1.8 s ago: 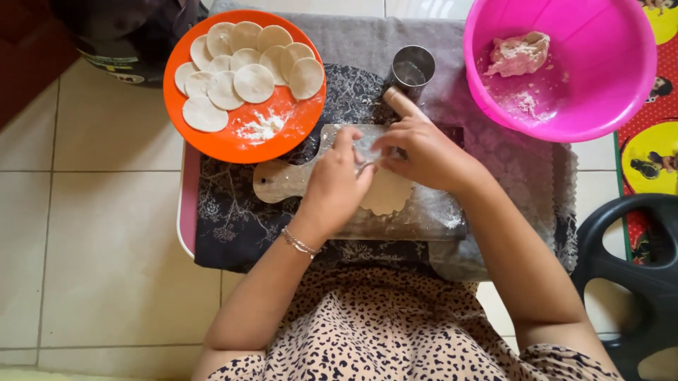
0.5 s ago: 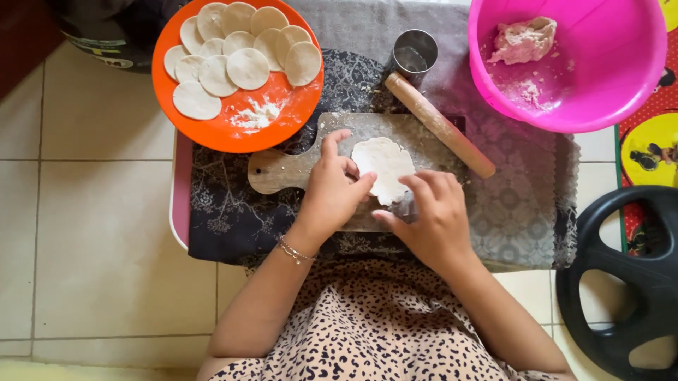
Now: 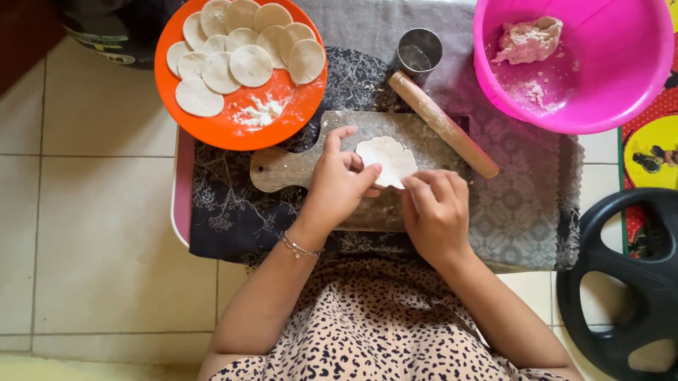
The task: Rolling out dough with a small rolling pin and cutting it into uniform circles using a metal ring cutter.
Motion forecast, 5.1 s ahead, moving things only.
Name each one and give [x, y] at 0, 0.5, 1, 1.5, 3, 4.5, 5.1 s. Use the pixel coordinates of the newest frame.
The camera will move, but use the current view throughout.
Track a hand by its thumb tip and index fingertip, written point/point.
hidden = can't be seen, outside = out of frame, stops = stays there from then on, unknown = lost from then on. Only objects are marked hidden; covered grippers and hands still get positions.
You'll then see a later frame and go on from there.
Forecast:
wooden rolling pin: [444, 124] [444, 124] [444, 124] [444, 124] [339, 148] [331, 131] [403, 123]
piece of white dough: [387, 162] [388, 159] [396, 147] [357, 172] [354, 166] stops
left hand: [374, 165]/[348, 131] [377, 152]/[360, 116] [364, 150]/[381, 125] [339, 165]/[328, 173] [311, 105]/[264, 62] [321, 145]/[287, 101] [384, 210]/[359, 154]
right hand: [404, 183]/[404, 181] [416, 174]/[410, 168] [424, 154]/[416, 140] [383, 164]/[383, 163] [358, 113]/[365, 75] [372, 142]/[365, 116] [437, 153]/[430, 121]

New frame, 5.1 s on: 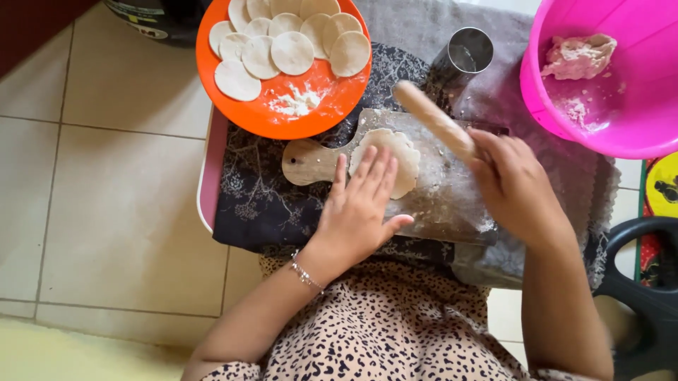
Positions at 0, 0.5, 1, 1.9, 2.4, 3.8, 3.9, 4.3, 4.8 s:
wooden rolling pin: [447, 131] [482, 150] stops
metal ring cutter: [466, 55] [466, 55] [441, 110] [384, 171] [383, 172] [377, 174] [378, 173] [411, 159] [471, 175]
left hand: [412, 217]/[393, 157] [423, 210]/[391, 142] [350, 169]/[355, 148] [368, 159]/[366, 147] [366, 159]/[365, 151] [317, 142]/[322, 153] [315, 144]/[321, 154] [334, 159]/[330, 160] [358, 165]/[367, 152]
right hand: [475, 165]/[472, 132] [465, 104]/[482, 55] [420, 116]/[424, 73] [383, 193]/[370, 137] [379, 194]/[368, 140] [356, 186]/[360, 152] [356, 188]/[359, 154] [414, 156]/[409, 132] [450, 169]/[461, 144]

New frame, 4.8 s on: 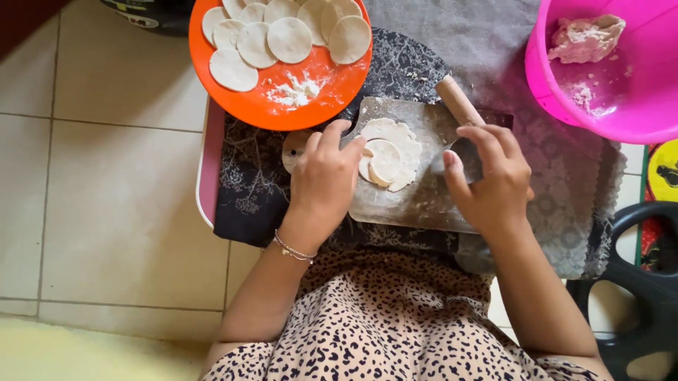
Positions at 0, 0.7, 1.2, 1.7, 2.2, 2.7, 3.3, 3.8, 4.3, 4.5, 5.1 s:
metal ring cutter: [469, 161] [470, 154] [470, 156] [470, 156] [470, 156] [470, 156] [470, 156] [470, 156] [470, 156] [469, 157] [507, 100]
piece of white dough: [394, 148] [427, 145] [424, 143] [424, 143] [424, 143] [424, 143] [424, 143] [424, 143] [424, 143] [446, 142] [417, 147]
round dough wrapper: [380, 161] [393, 158] [386, 168] [368, 179] [361, 184] [346, 180] [319, 50] [312, 42] [316, 38] stops
left hand: [354, 153]/[362, 140] [400, 141]/[403, 104] [384, 176]/[391, 135] [363, 174]/[357, 140] [349, 191]/[331, 173] [344, 188]/[327, 172] [253, 150]/[245, 139] [253, 147]/[247, 131] [385, 164]/[390, 134] [428, 167]/[445, 125] [412, 138]/[414, 127]
right hand: [447, 155]/[459, 129] [458, 140]/[469, 105] [458, 164]/[472, 151] [372, 188]/[377, 155] [364, 194]/[363, 154] [360, 191]/[353, 170] [322, 40]/[335, 40] [328, 24]/[321, 17] [468, 156]/[463, 95] [459, 194]/[475, 123] [489, 125]/[528, 69]

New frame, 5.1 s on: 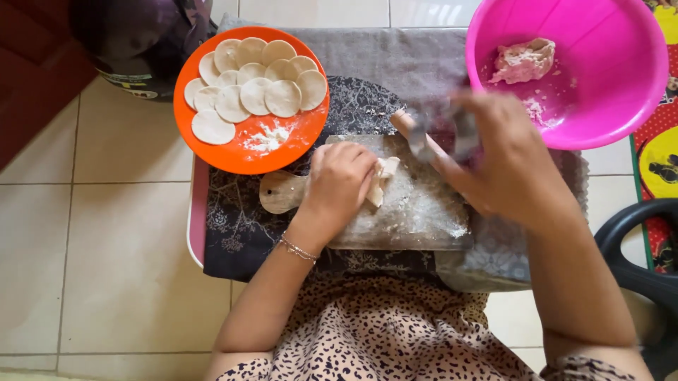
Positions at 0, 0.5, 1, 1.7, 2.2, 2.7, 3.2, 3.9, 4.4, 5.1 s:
metal ring cutter: [443, 129] [383, 81] stops
piece of white dough: [381, 178] [397, 176] [395, 187] [387, 185] stops
small bit of floury dough: hidden hidden hidden hidden hidden [537, 65] [563, 47] hidden hidden hidden
left hand: [375, 170]/[375, 160] [377, 189]/[381, 173] [391, 194]/[393, 176] [357, 192]/[356, 173] [351, 194]/[350, 175] [348, 192]/[347, 175] [346, 191]/[342, 176] [375, 211]/[369, 179] [381, 216]/[381, 192] [364, 208]/[364, 189]
right hand: [433, 152]/[448, 102] [380, 107]/[386, 47] [547, 62]/[556, 27] [531, 63]/[523, 49] [529, 62]/[526, 47] [543, 62]/[532, 59] [565, 45]/[561, 34] [413, 183]/[412, 179] [392, 197]/[393, 186] [376, 196]/[381, 178]

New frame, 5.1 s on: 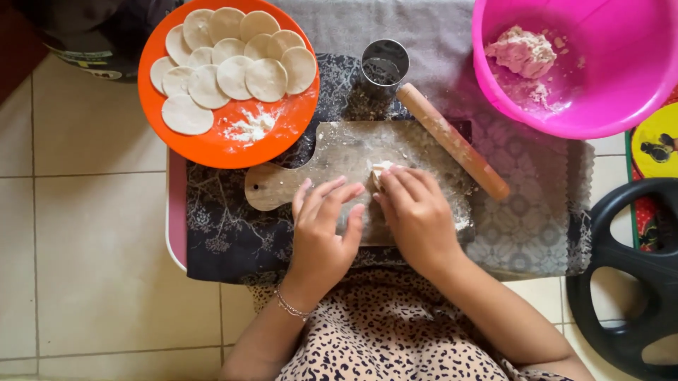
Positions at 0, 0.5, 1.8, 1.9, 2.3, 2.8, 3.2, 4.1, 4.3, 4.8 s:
piece of white dough: [382, 175] [394, 178] [388, 170] [391, 170] [394, 174] [388, 184] [386, 177] [440, 162] [423, 175] hidden
left hand: [363, 204]/[363, 184] [391, 212]/[398, 186] [383, 189]/[384, 175] [386, 184]/[386, 178] [380, 189]/[387, 165] [376, 200]/[379, 171] [374, 193]/[380, 161] [334, 172]/[339, 154] [328, 171]/[331, 152] [309, 210]/[318, 175]
right hand: [375, 190]/[381, 171] [402, 199]/[417, 159] [392, 183]/[399, 150] [390, 185]/[398, 158] [393, 209]/[407, 170] [417, 200]/[435, 152] [397, 200]/[429, 153] [469, 133]/[439, 135] [428, 151]/[413, 143] [455, 136]/[429, 182]

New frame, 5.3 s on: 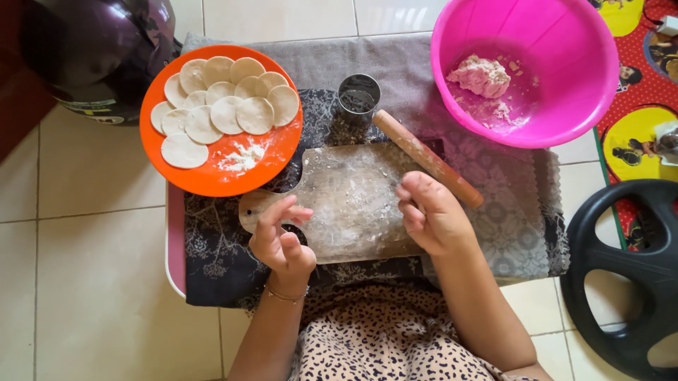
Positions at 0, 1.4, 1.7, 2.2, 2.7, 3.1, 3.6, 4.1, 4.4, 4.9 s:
piece of white dough: hidden [413, 194] [450, 205] [430, 204] [411, 203] [429, 204] [461, 207] [453, 197] [459, 198] [471, 197]
left hand: [286, 237]/[294, 194] [292, 236]/[299, 195] [292, 236]/[297, 195] [290, 236]/[295, 197] [290, 235]/[297, 196] [291, 236]/[298, 197] [285, 240]/[293, 203] [234, 171]/[239, 173] [258, 161]/[259, 162] [242, 156]/[247, 149]
right hand: [414, 177]/[412, 188] [424, 175]/[394, 172] [475, 162]/[449, 214] [441, 185]/[422, 190] [419, 187]/[404, 191] [436, 184]/[418, 188] [474, 176]/[440, 183] [466, 193]/[440, 179] [472, 193]/[446, 180] [483, 193]/[458, 179]

